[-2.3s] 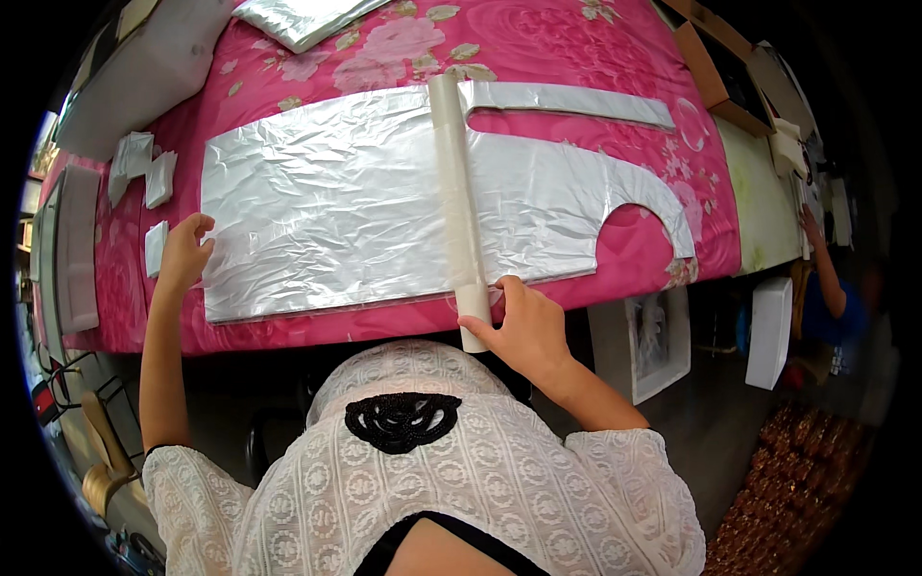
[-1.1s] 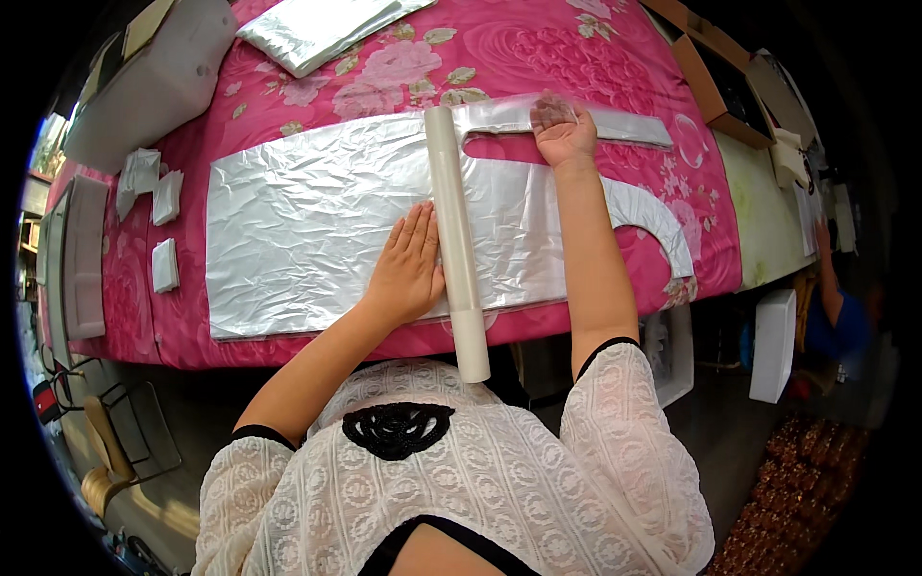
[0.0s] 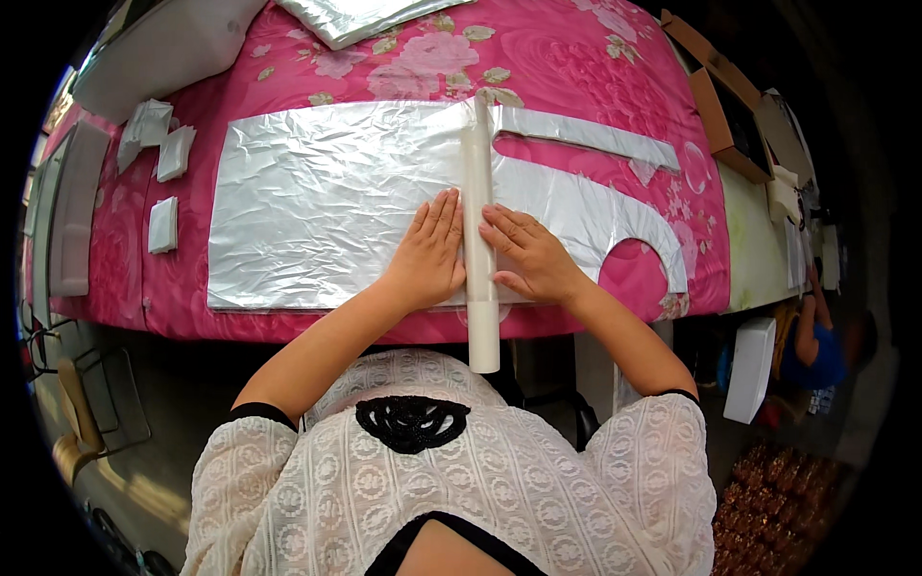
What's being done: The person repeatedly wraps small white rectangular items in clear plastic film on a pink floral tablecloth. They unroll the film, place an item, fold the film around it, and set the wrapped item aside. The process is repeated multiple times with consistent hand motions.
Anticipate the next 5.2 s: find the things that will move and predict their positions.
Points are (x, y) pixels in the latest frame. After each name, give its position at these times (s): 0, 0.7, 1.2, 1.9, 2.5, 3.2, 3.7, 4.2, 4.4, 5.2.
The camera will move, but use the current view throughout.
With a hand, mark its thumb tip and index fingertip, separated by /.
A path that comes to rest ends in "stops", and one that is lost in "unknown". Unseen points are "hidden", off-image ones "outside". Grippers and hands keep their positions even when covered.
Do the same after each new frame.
white plastic tube: (480, 233) (273, 244) (226, 239) (307, 232) (352, 259) (342, 299) (349, 355) (413, 235) (415, 229) (554, 166)
thin translucent plastic apron: (353, 206) (263, 222) (224, 215) (308, 174) (365, 216) (365, 253) (501, 181) (420, 195) (423, 191) (418, 201)
left hand: (453, 257)/(458, 203) (214, 334)/(215, 308) (261, 347)/(240, 319) (318, 334)/(343, 311) (328, 317)/(347, 327) (330, 363)/(338, 356) (296, 418)/(306, 398) (369, 273)/(382, 237) (392, 329)/(409, 269) (417, 336)/(427, 264)
right hand: (490, 272)/(480, 226) (298, 254)/(273, 219) (206, 240)/(217, 183) (273, 211)/(283, 194) (366, 165)/(373, 162) (407, 162)/(409, 166) (569, 120)/(568, 126) (466, 114)/(467, 118) (464, 114)/(466, 117) (540, 184)/(548, 150)

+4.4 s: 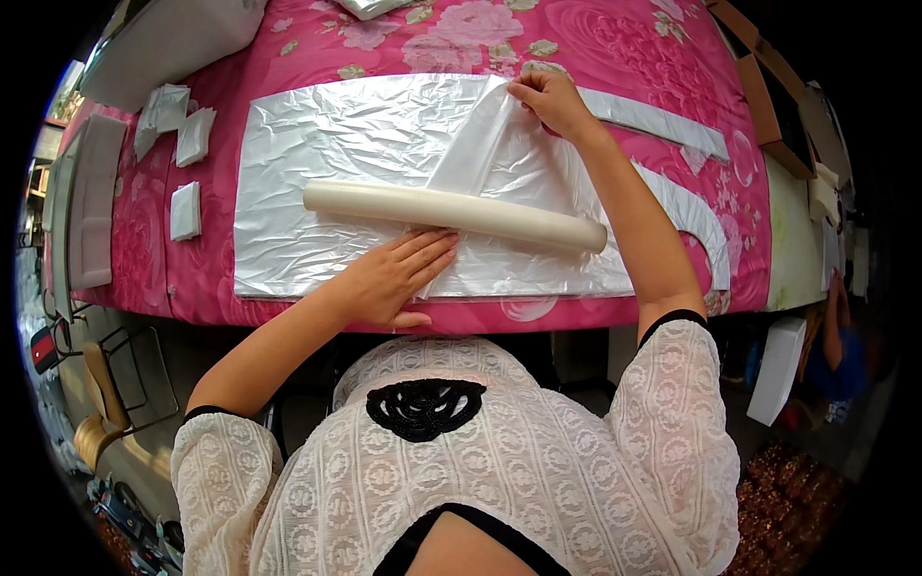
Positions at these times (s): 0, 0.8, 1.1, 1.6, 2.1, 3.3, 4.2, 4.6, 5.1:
white plastic tube: (457, 212) (604, 147) (481, 234) (480, 105) stops
thin translucent plastic apron: (465, 170) (460, 185) (464, 199) (461, 217) (463, 223) (466, 201) (467, 229) (458, 202) (473, 204)
left hand: (431, 316)/(450, 254) (457, 325)/(469, 248) (468, 324)/(486, 276) (453, 328)/(481, 294) (438, 325)/(456, 312) (479, 256)/(463, 195) (444, 271)/(452, 230) (445, 209)/(412, 165) (475, 225)/(459, 164)
right hand: (508, 87)/(509, 91) (590, 166)/(598, 131) (495, 242)/(473, 210) (488, 143)/(470, 115) (490, 273)/(459, 251) (481, 207)/(488, 212) (490, 243)/(475, 232) (476, 200)/(483, 209) (477, 200)/(485, 214)

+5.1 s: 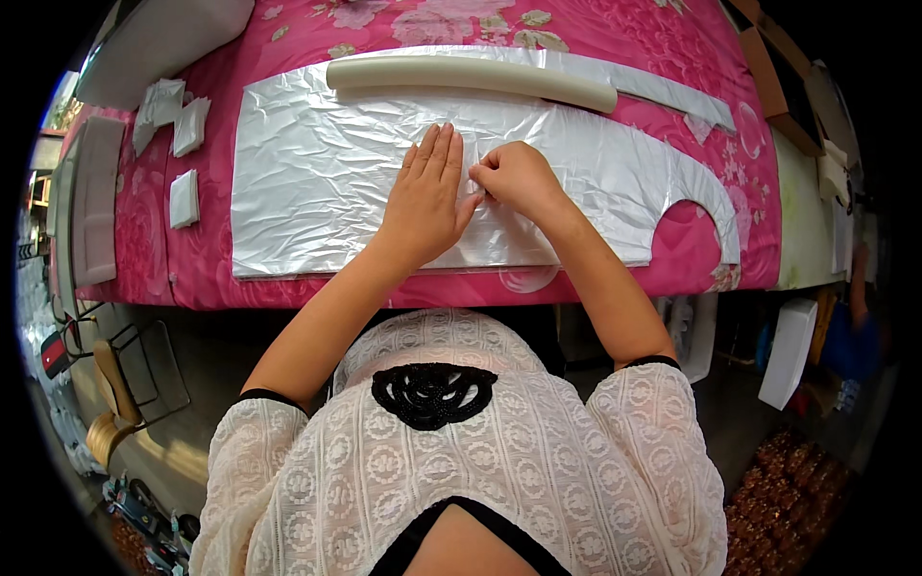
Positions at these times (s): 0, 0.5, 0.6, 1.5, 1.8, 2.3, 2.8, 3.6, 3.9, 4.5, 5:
white plastic tube: (475, 75) (475, 75) (475, 75) (475, 75) (481, 72) (459, 172) (504, 190) (508, 177) (521, 192) stops
thin translucent plastic apron: (464, 170) (462, 170) (454, 172) (195, 227) (189, 215) (179, 196) stops
thin translucent plastic apron: (386, 158) (386, 158) (386, 158) (386, 158) (386, 158) (386, 158) (546, 173) (391, 160) (400, 157) (422, 154) (414, 146)
left hand: (472, 196)/(453, 135) (473, 212)/(445, 146) (456, 219)/(429, 156) (179, 215)/(174, 207) (203, 151)/(181, 127) (493, 225)/(466, 145) (525, 243)/(521, 169) (236, 166)/(245, 145) (485, 188)/(491, 137) unknown
right hand: (474, 171)/(483, 186) (497, 178)/(508, 159) (472, 167)/(477, 144) (370, 246)/(364, 226) (515, 91)/(514, 59) (532, 204)/(547, 159) (709, 200)/(714, 201) (500, 315)/(528, 291) (516, 315)/(537, 306) (525, 105)/(524, 126) (667, 37)/(642, 21)

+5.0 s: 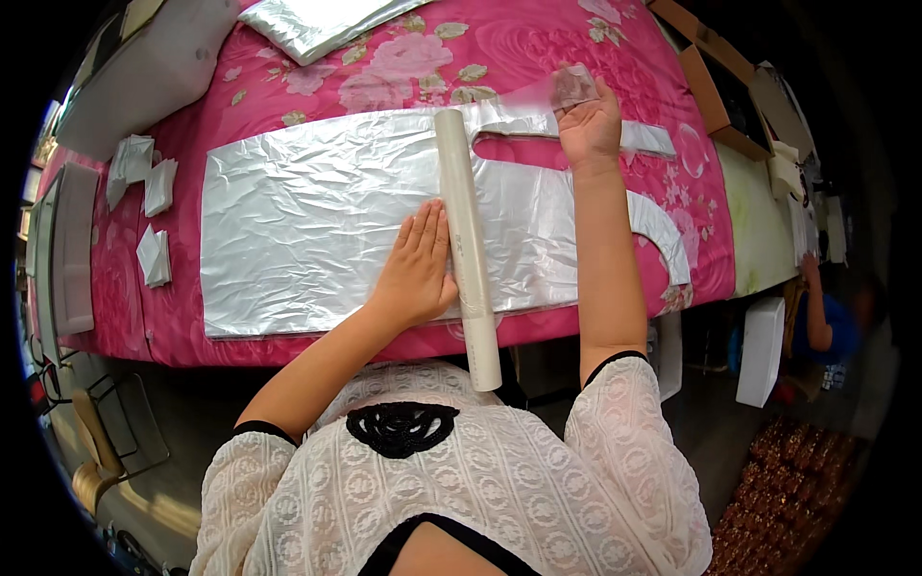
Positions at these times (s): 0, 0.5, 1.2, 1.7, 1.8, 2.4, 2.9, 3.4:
white plastic tube: (468, 248) (468, 248) (379, 259) (273, 275) (261, 280) (229, 286) (281, 247) (318, 214)
thin translucent plastic apron: (353, 223) (343, 212) (317, 222) (274, 244) (265, 240) (238, 227) (288, 196) (346, 156)
left hand: (445, 272)/(441, 211) (448, 280)/(438, 220) (267, 268)/(260, 223) (218, 364)/(217, 342) (241, 366)/(232, 344) (256, 394)/(265, 352) (321, 349)/(313, 305) (340, 329)/(327, 305)
right hand: (598, 77)/(574, 65) (225, 278)/(242, 245) (316, 347)/(305, 330) (280, 297)/(250, 262) (249, 306)/(225, 274) (190, 264)/(218, 204) (296, 278)/(293, 251) (330, 299)/(331, 276)

